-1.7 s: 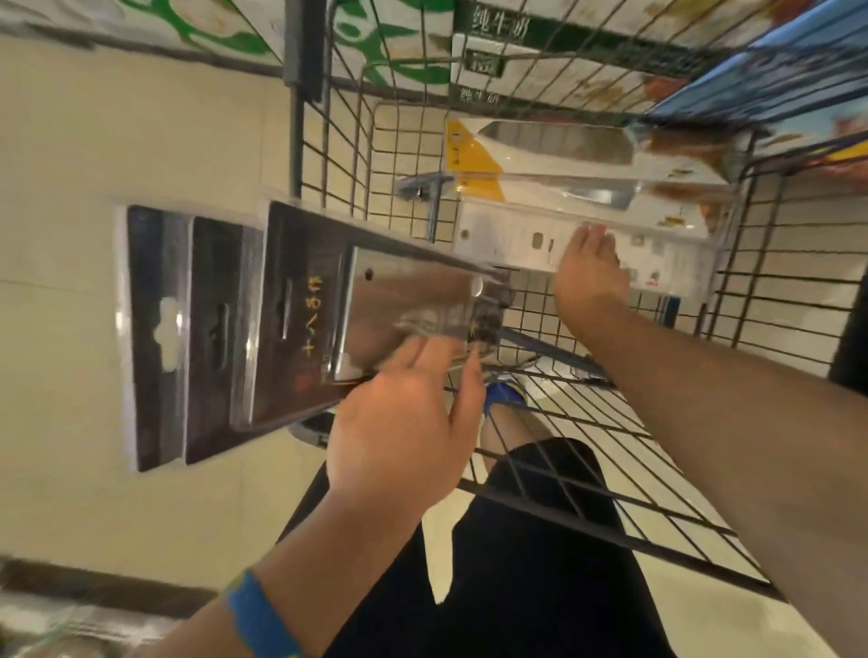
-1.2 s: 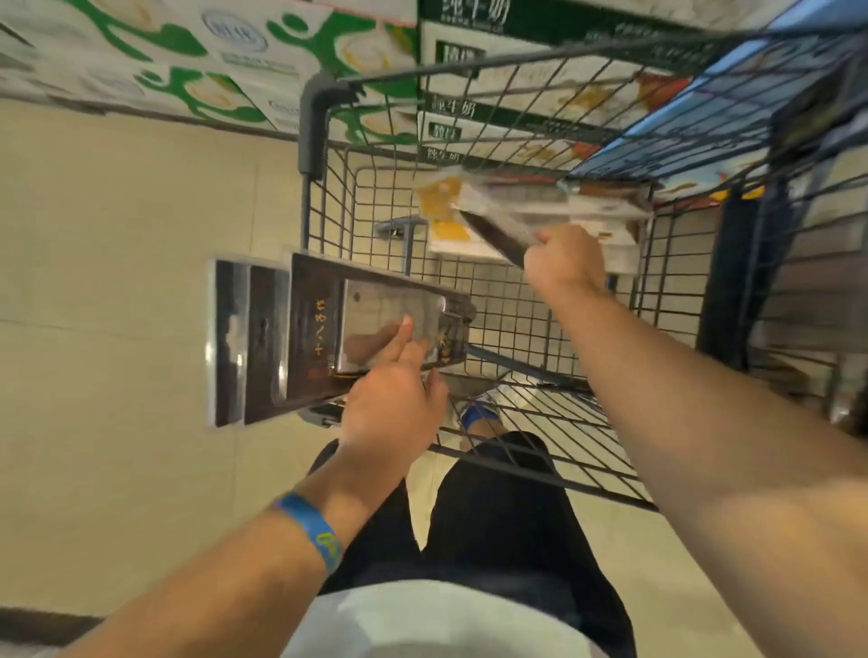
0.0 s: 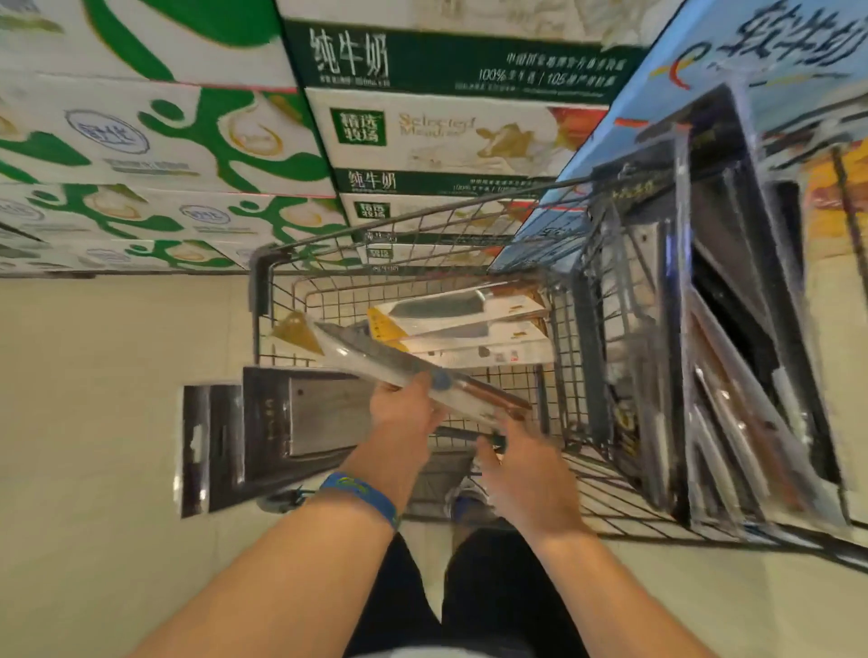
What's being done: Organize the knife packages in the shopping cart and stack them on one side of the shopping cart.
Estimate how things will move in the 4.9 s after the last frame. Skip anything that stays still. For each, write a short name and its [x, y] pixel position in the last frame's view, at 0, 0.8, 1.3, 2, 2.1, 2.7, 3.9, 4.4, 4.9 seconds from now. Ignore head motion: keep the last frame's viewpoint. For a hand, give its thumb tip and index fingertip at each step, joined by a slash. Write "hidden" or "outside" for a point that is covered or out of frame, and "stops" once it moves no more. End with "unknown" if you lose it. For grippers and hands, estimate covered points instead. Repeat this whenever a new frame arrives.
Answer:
white and yellow knife package: [400, 369] [424, 303] [460, 311] [432, 316] [411, 320] [377, 311] [401, 319] [369, 310] [373, 307]
white and yellow knife package: [464, 335] [452, 326] [448, 315] [448, 315] [448, 315] [448, 315] [441, 352] [447, 362] [444, 360]
white and yellow knife package: [475, 355] [457, 349] [450, 356] [469, 376] [470, 376] [457, 335] [460, 369] stops
left hand: [436, 372]/[426, 371] [420, 325]/[428, 330] [394, 316]/[415, 343] [394, 322]/[406, 329] [377, 322]/[389, 324] [355, 308]/[360, 311] [370, 329]/[363, 322] [364, 320]/[347, 305] [341, 314]/[346, 309]
right hand: [481, 426]/[493, 408] [474, 347]/[468, 356] [476, 297]/[471, 312] [437, 349]/[458, 339] [440, 389]/[464, 347] [455, 362]/[447, 306] [449, 361]/[441, 342] [448, 367]/[447, 349] [452, 365]/[451, 354]

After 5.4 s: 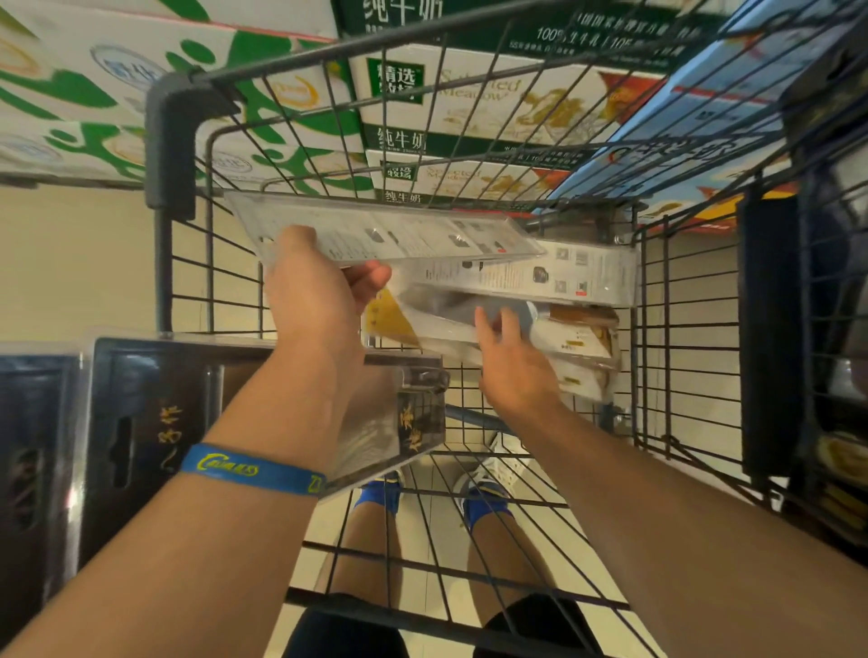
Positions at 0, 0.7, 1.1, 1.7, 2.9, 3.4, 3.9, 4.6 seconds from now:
white and yellow knife package: [387, 231] [373, 215] [392, 203] [493, 259] [460, 321] [473, 309] [405, 298] [424, 287]
white and yellow knife package: [515, 274] [515, 274] [515, 274] [515, 274] [487, 229] [456, 213] [418, 240] [434, 256]
white and yellow knife package: [488, 323] [498, 296] stops
white and yellow knife package: [502, 360] [494, 347] [498, 339] [498, 339] hidden hidden hidden hidden
left hand: [313, 238]/[331, 229] [334, 203]/[296, 176] [320, 108]/[300, 154] [356, 182]/[396, 235] [479, 289]/[486, 327] [488, 294]/[481, 303] [384, 261]/[417, 261] [407, 241]/[410, 295]
right hand: [498, 369]/[485, 303] [533, 375]/[542, 321] [458, 265]/[544, 210] [596, 250]/[639, 196] [510, 279]/[502, 208] [526, 217]/[516, 221] [472, 229]/[461, 232] [542, 299]/[543, 330]

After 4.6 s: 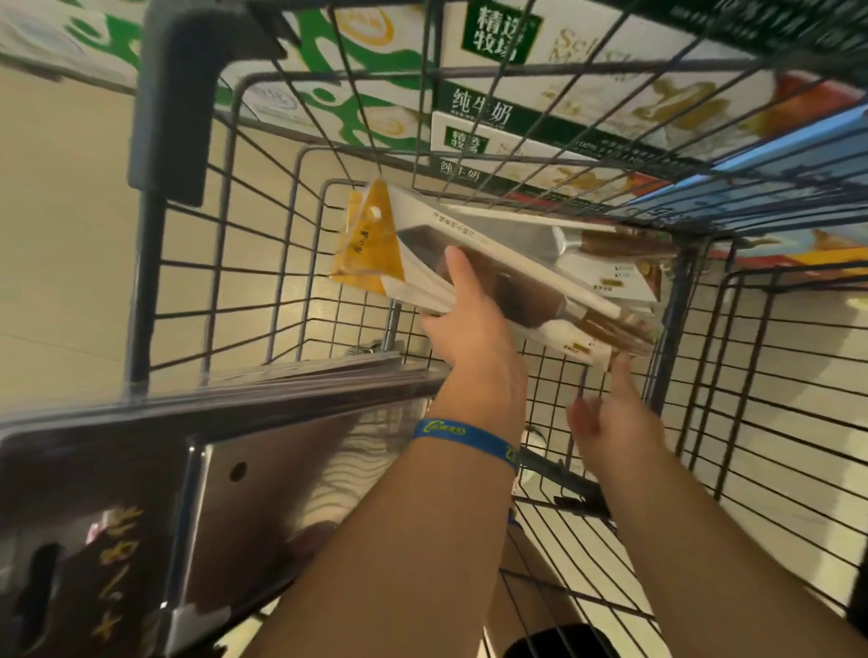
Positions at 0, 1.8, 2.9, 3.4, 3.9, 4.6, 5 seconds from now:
white and yellow knife package: [475, 298] [492, 329] [479, 315] [490, 320] [506, 342] [510, 324] [512, 334]
white and yellow knife package: [502, 274] [506, 245] [524, 261] [541, 248] [541, 248] [559, 232] [562, 234]
white and yellow knife package: [569, 337] [569, 337] hidden [547, 289] [558, 296] [571, 264] [582, 276]
white and yellow knife package: hidden hidden hidden [553, 319] [562, 329] [561, 290] [559, 306]
left hand: [470, 244]/[454, 300] [472, 307]/[480, 305] [380, 323]/[455, 325] [445, 315]/[484, 322] [470, 332]/[504, 343] [461, 304]/[491, 312] [469, 328]/[491, 328]
right hand: [612, 341]/[598, 370] [548, 314]/[531, 345] [606, 273]/[585, 288] [585, 307]/[552, 329] [562, 395]/[549, 396] [583, 340]/[583, 334] [559, 356]/[562, 349]

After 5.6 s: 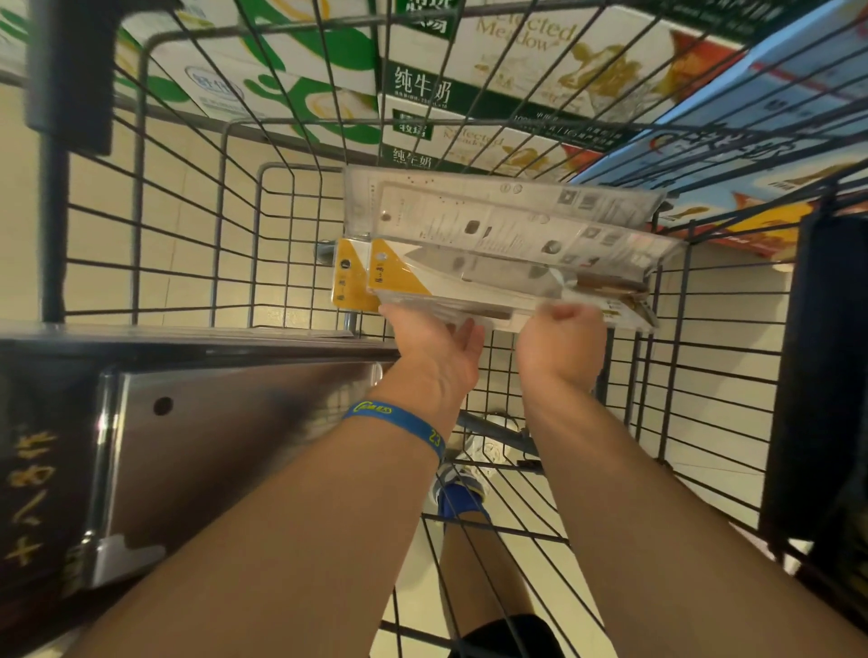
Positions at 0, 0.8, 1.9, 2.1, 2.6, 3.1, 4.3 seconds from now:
white and yellow knife package: [468, 301] [470, 300] [505, 312] [520, 325] [810, 506] stops
white and yellow knife package: [502, 197] [481, 226] [528, 217] stops
white and yellow knife package: [522, 237] [477, 266] [558, 282] stops
left hand: [397, 297]/[442, 299] [468, 289]/[480, 279] [487, 290]/[491, 292] [494, 301]/[508, 305] outside/[823, 445] unknown
right hand: [548, 295]/[542, 294] [473, 286]/[494, 232] [530, 378]/[519, 385] [553, 401]/[542, 386] unknown

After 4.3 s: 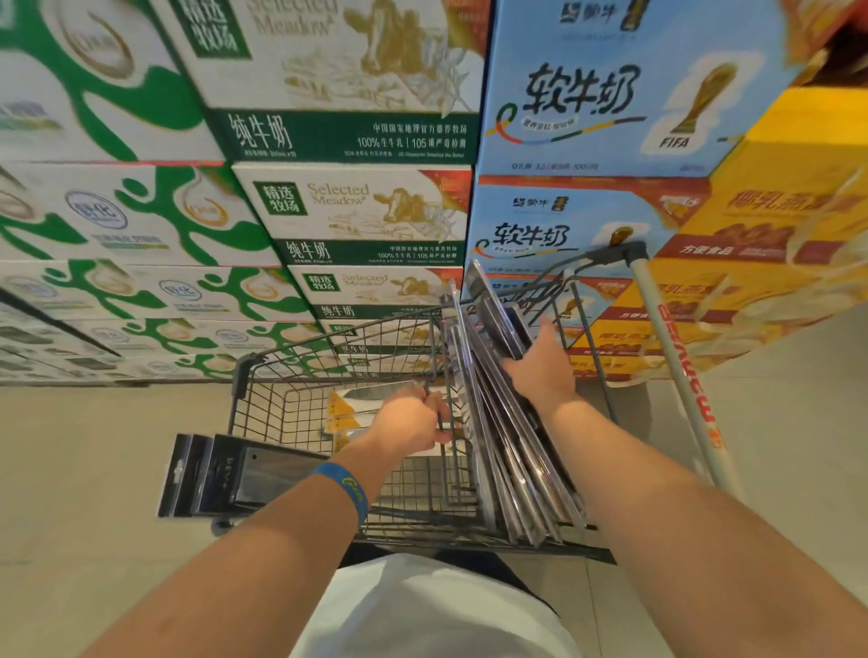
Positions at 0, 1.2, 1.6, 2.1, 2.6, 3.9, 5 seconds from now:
clear and gray knife package: [468, 407] [268, 152] [211, 342] [363, 475] [377, 467] [380, 489] [347, 482]
dark knife blister package: hidden hidden hidden hidden [463, 386] [445, 259] [389, 488]
bunch of dark knife packages: [522, 414] hidden [513, 435] stops
left hand: [439, 412]/[443, 413] [185, 31]/[314, 121] [207, 323]/[258, 280] [366, 474]/[369, 464] [383, 451]/[383, 451] [350, 500]/[350, 436] [347, 492]/[349, 435]
right hand: [505, 357]/[537, 327] [297, 281]/[324, 147] [229, 451]/[233, 330] [360, 500]/[374, 460] [381, 459]/[372, 462] [435, 270]/[435, 272] [380, 534]/[385, 533]

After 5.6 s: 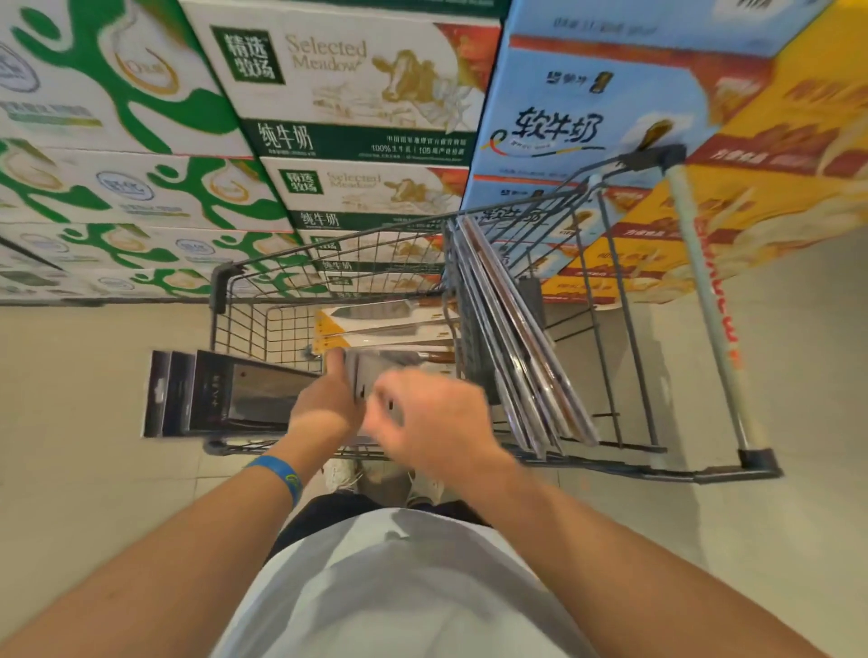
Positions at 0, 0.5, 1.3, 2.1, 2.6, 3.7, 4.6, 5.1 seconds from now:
clear and gray knife package: [359, 387] [381, 396] [386, 395] [353, 400] [335, 406] [359, 396] [431, 387] [457, 390]
dark knife blister package: [387, 387] [412, 400] [412, 399] [393, 407] [379, 414] [395, 407] [439, 389] [466, 392]
bunch of dark knife packages: [522, 339] [523, 346] [531, 342] [574, 169] outside [570, 281] [474, 387] [482, 392]
left hand: [352, 398]/[338, 357] [378, 403]/[366, 364] [377, 406]/[367, 370] [343, 403]/[323, 355] [331, 408]/[312, 367] [356, 401]/[339, 356] [439, 391]/[433, 345] [494, 349]/[466, 339]
right hand: [374, 393]/[381, 398] [465, 270]/[479, 254] [469, 247]/[485, 257] [626, 71]/[626, 78] outside [587, 246]/[613, 214] [473, 422]/[479, 408] [462, 439]/[471, 435]

